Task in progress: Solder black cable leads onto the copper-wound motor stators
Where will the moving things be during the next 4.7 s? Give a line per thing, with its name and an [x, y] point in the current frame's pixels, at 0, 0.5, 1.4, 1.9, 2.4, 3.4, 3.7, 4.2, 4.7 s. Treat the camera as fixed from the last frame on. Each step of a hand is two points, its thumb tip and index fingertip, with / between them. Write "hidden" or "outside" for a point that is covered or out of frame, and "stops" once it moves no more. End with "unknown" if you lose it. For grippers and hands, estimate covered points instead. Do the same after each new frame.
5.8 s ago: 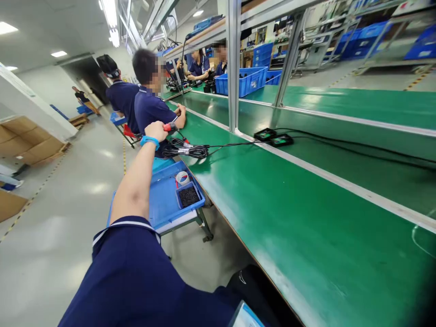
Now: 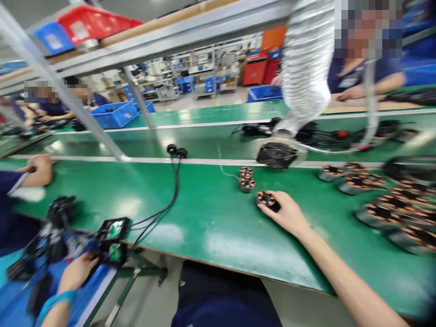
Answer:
bundle of black cables with control boxes: [65, 238] [64, 239] [62, 242] [125, 224] stops
round black motor cap with cable leads: [182, 153] [182, 153] [182, 153] [182, 153] [168, 151] [238, 178] [240, 185] [248, 200] [248, 200]

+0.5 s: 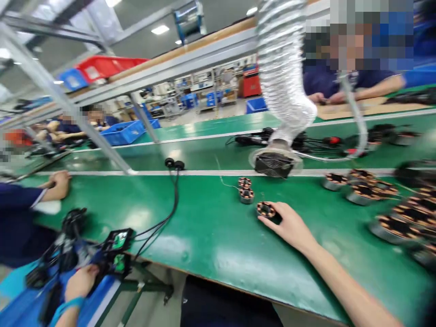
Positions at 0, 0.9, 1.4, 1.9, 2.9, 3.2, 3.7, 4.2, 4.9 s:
bundle of black cables with control boxes: [65, 254] [63, 257] [116, 237] stops
round black motor cap with cable leads: [179, 165] [179, 165] [179, 165] [166, 165] [232, 189] [235, 196] [242, 210] [242, 210] [246, 213]

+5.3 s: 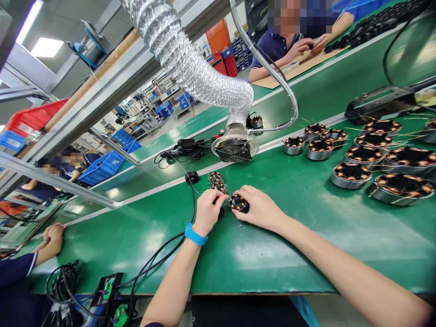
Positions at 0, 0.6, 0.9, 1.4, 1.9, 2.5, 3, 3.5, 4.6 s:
left hand: [227, 195]/[224, 200] [225, 198]/[222, 189] [224, 184]/[223, 174] [226, 186]/[228, 176] [229, 187]/[225, 178] [223, 197]/[217, 188] [228, 200]/[225, 192] [223, 198]/[218, 190] [224, 200]/[223, 209]

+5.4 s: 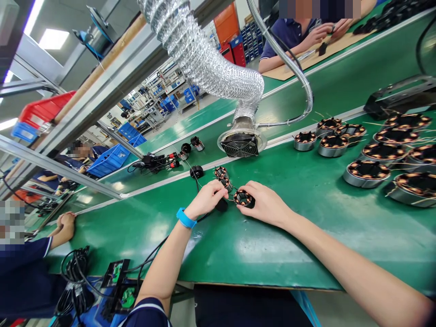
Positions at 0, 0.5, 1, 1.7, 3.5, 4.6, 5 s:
left hand: [229, 190]/[228, 200] [231, 180]/[228, 190] [233, 186]/[233, 194] [234, 206]/[229, 200] [209, 191]/[210, 193] [208, 191]/[207, 196] [199, 189]/[199, 187]

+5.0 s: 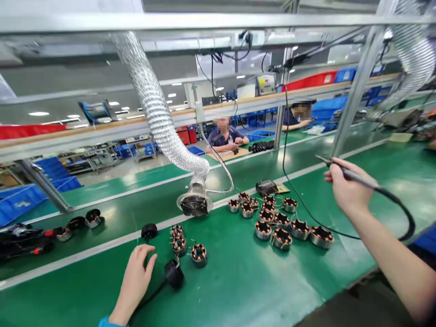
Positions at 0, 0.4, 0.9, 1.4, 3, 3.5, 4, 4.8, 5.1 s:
round black motor cap with cable leads: [174, 273] [174, 273] [174, 273] [174, 273] [174, 273] [174, 273] [174, 273] [177, 310] [174, 308]
copper-wound motor stator: [199, 254] [199, 254] [199, 254] [199, 254] [199, 254] [199, 254] [199, 254] [200, 257] [206, 260]
soldering iron: [349, 174] [359, 206] [348, 206] [339, 205] hidden hidden hidden [207, 261] [216, 266]
thin silver solder wire: [142, 257] [143, 259] [143, 259] [143, 259] [143, 259] [139, 256] [105, 262] [150, 250] [176, 224]
left hand: [154, 254]/[154, 252] [174, 217]/[175, 223] [235, 136]/[233, 139] [249, 93]/[253, 82] [187, 227]/[189, 229] [160, 259]/[160, 262] [124, 263]/[132, 261] [187, 284]/[181, 297] [193, 295]/[191, 295]
right hand: [331, 166]/[331, 159] [350, 191]/[348, 184] unknown

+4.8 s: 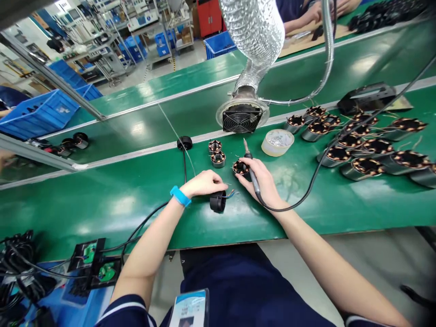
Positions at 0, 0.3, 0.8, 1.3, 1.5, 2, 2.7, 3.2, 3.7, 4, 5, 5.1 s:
round black motor cap with cable leads: [218, 202] [217, 201] [216, 199] [216, 206] [217, 206] [221, 204] [218, 206] [213, 201] [213, 186] stops
copper-wound motor stator: [241, 170] [248, 173] [233, 182] [230, 182] [230, 181] [230, 180] [231, 186] [232, 181] stops
soldering iron: [253, 174] [263, 180] [249, 185] [251, 192] [254, 191] [252, 190] [245, 190] [248, 187] [264, 183] [280, 185] stops
thin silver solder wire: [189, 159] [215, 137] [188, 158] [190, 160] [193, 160] [188, 161] [193, 159] [187, 156] [186, 148] [188, 149] stops
left hand: [229, 188]/[221, 195] [233, 195]/[230, 195] [222, 187]/[222, 190] [230, 198]/[230, 196] [231, 194]/[229, 196] [228, 185]/[226, 187] [224, 189]/[228, 189] [227, 185]/[225, 191] [220, 171]/[219, 177] stops
right hand: [239, 175]/[239, 161] [245, 178]/[247, 165] [230, 190]/[232, 170] [228, 192]/[232, 179] [229, 190]/[235, 179] [229, 185]/[238, 177] [225, 189]/[228, 180] [230, 183]/[229, 174] [247, 171]/[244, 163] [257, 173]/[246, 174] [251, 173]/[241, 174] [253, 172]/[243, 173]

